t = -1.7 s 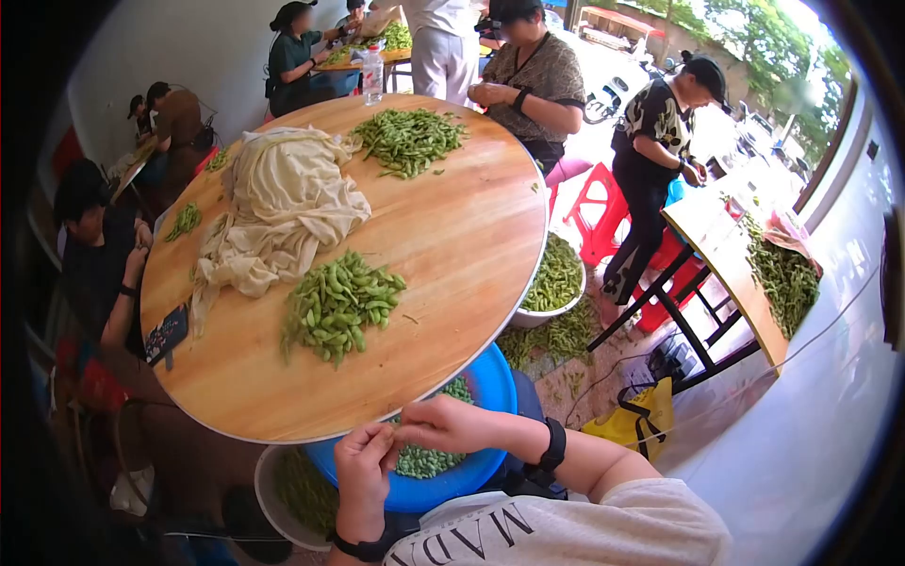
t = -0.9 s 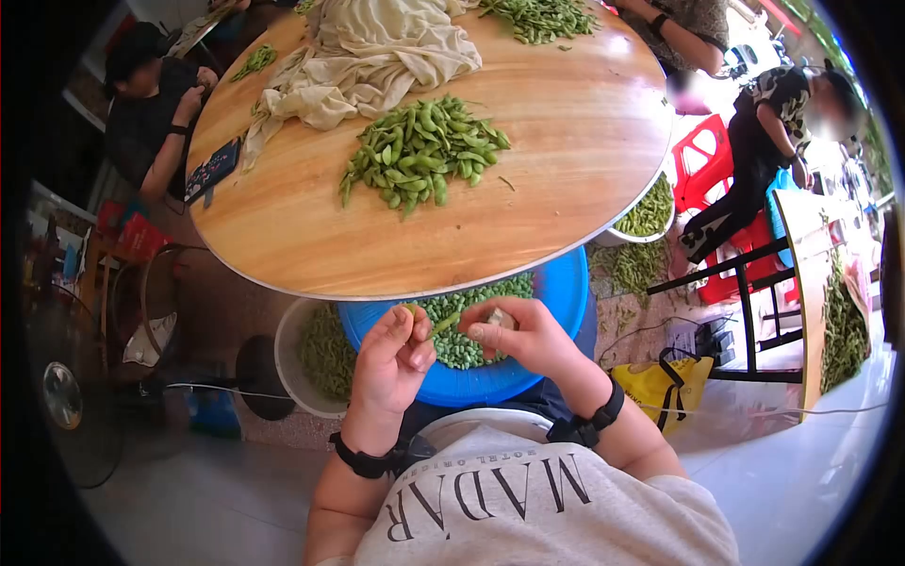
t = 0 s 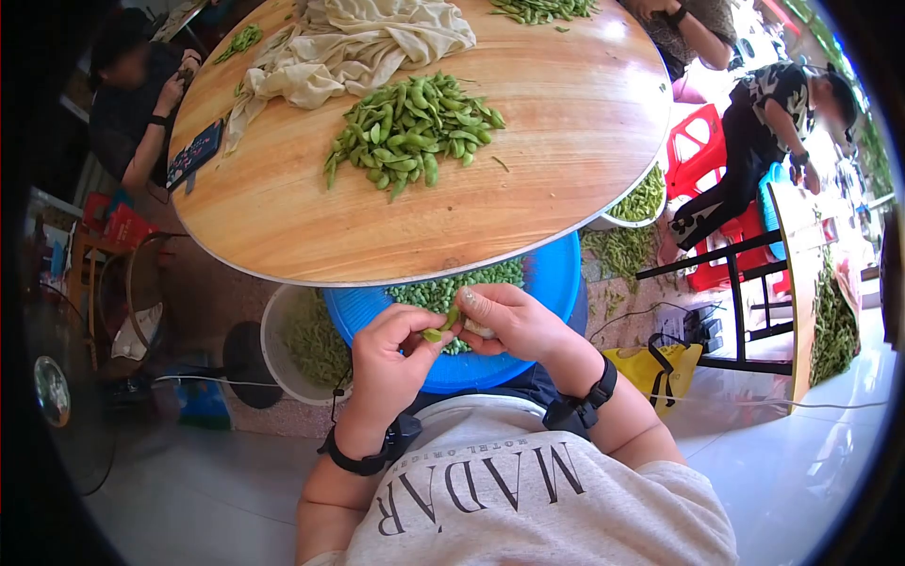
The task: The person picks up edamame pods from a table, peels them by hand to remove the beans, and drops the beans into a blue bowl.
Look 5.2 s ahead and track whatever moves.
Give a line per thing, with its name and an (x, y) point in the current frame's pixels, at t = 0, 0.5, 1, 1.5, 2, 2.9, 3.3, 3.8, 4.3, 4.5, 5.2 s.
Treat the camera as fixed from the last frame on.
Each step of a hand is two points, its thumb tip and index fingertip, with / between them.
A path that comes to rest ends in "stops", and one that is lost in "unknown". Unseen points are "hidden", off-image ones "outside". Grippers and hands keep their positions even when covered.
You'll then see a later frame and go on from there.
green edamame pod: (444, 325) (443, 320) (436, 322) (454, 328) (389, 337) hidden hidden hidden hidden hidden hidden
green edamame pod: hidden hidden hidden hidden hidden (476, 265) (473, 297) (471, 314) (468, 317) (466, 323) (458, 329)
left hand: (444, 333)/(441, 324) (451, 324)/(447, 315) (439, 323)/(439, 331) (445, 325)/(440, 325) (409, 323)/(412, 324) (464, 273)/(469, 261) (467, 311)/(466, 288) (463, 326)/(465, 304) (469, 328)/(468, 313) (467, 328)/(466, 313) (451, 327)/(457, 327)
right hand: (464, 289)/(457, 332) (457, 297)/(463, 325) (469, 325)/(477, 309) (469, 323)/(469, 309) (488, 334)/(484, 321) (486, 265)/(478, 252) (496, 271)/(473, 312) (486, 286)/(463, 322) (479, 302)/(472, 332) (475, 309)/(479, 333) (468, 338)/(474, 317)

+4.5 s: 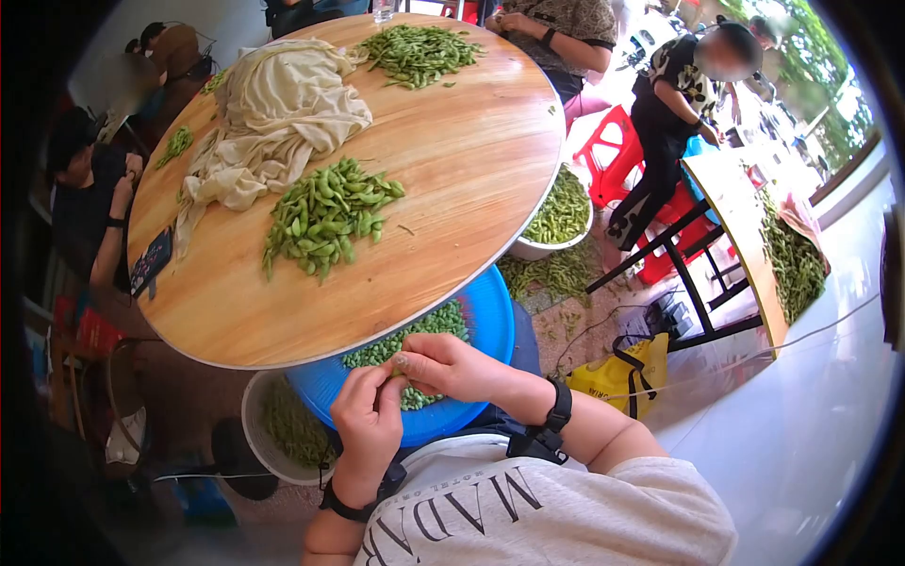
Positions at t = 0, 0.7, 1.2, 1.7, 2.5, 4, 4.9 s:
green edamame pod: hidden hidden (376, 218) (365, 302) hidden hidden hidden
green edamame pod: hidden hidden hidden hidden (381, 229) (375, 357) (378, 392)
left hand: (397, 376)/(393, 364) (388, 379)/(394, 378) (296, 399)/(285, 384) (359, 307)/(364, 297) (350, 328)/(355, 314) (373, 366)/(368, 357) (368, 383)/(376, 388)
right hand: (397, 359)/(409, 378) (402, 385)/(404, 367) (381, 222)/(378, 211) (382, 296)/(385, 298) (397, 230)/(402, 235) (369, 340)/(390, 362) (384, 393)/(386, 375)

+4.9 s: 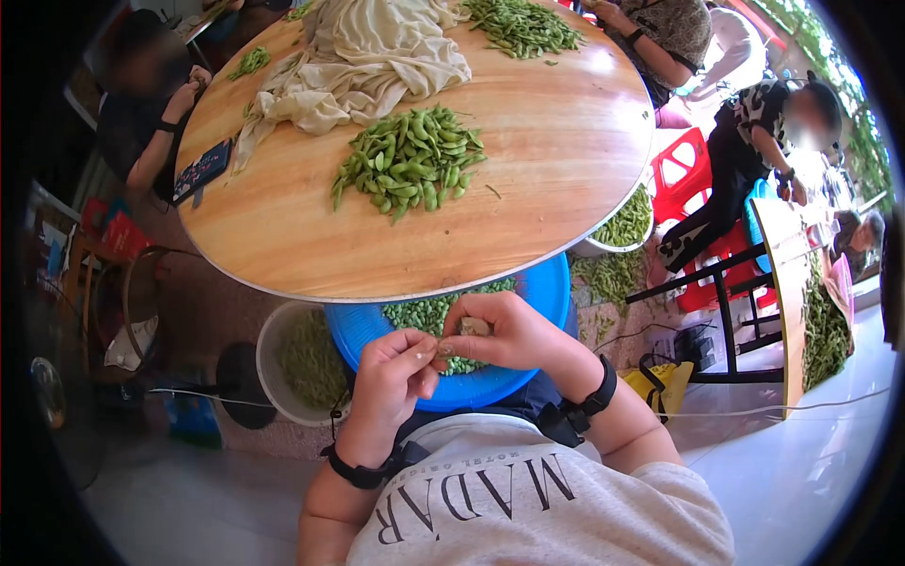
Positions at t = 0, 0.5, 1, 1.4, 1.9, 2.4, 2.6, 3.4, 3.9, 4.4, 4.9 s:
green edamame pod: hidden hidden (446, 264) (449, 295) (449, 314) (446, 312) (438, 317) (310, 349) hidden hidden hidden
green edamame pod: hidden hidden hidden hidden hidden hidden hidden hidden (476, 165) (464, 244) (460, 277)
left hand: (431, 338)/(437, 345) (294, 349)/(284, 332) (429, 270)/(438, 261) (444, 306)/(443, 292) (440, 321)/(438, 315) (441, 321)/(437, 316) (422, 312)/(429, 317) (318, 353)/(310, 338) (368, 300)/(365, 290) (453, 265)/(452, 245) (449, 300)/(448, 286)
right hand: (447, 352)/(451, 334) (444, 206)/(452, 198) (455, 248)/(452, 250) (473, 265)/(462, 307) (451, 297)/(461, 324) (446, 297)/(453, 323) (443, 308)/(450, 329) (475, 238)/(479, 227) (479, 173)/(486, 168) (481, 222)/(474, 247) (469, 261)/(470, 300)

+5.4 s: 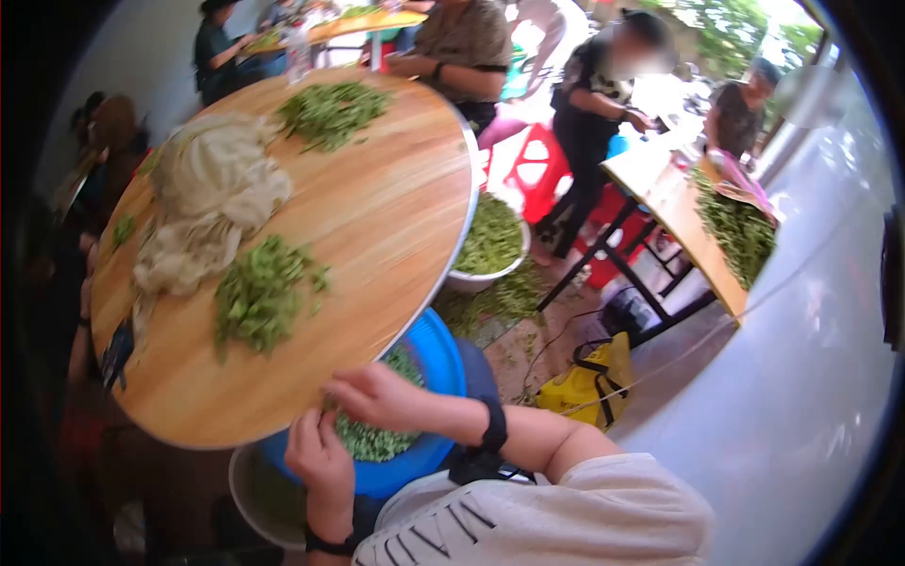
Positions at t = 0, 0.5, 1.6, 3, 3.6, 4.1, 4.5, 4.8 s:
green edamame pod: (328, 402) (325, 408) (332, 431) hidden hidden hidden hidden hidden
green edamame pod: hidden hidden hidden (314, 397) (324, 414) (322, 411) (327, 425) (333, 420)
left hand: (322, 411)/(318, 405) (318, 415)/(323, 412) (332, 438)/(339, 441) (319, 413)/(313, 405) (320, 423)/(318, 419) (314, 413)/(324, 422) (319, 418)/(329, 427) (325, 429)/(321, 416)
right hand: (327, 385)/(330, 394) (326, 402)/(338, 418) (342, 440)/(331, 423) (320, 372)/(330, 407) (321, 402)/(332, 417) (323, 422)/(343, 417) (336, 441)/(347, 432) (350, 402)/(356, 418)

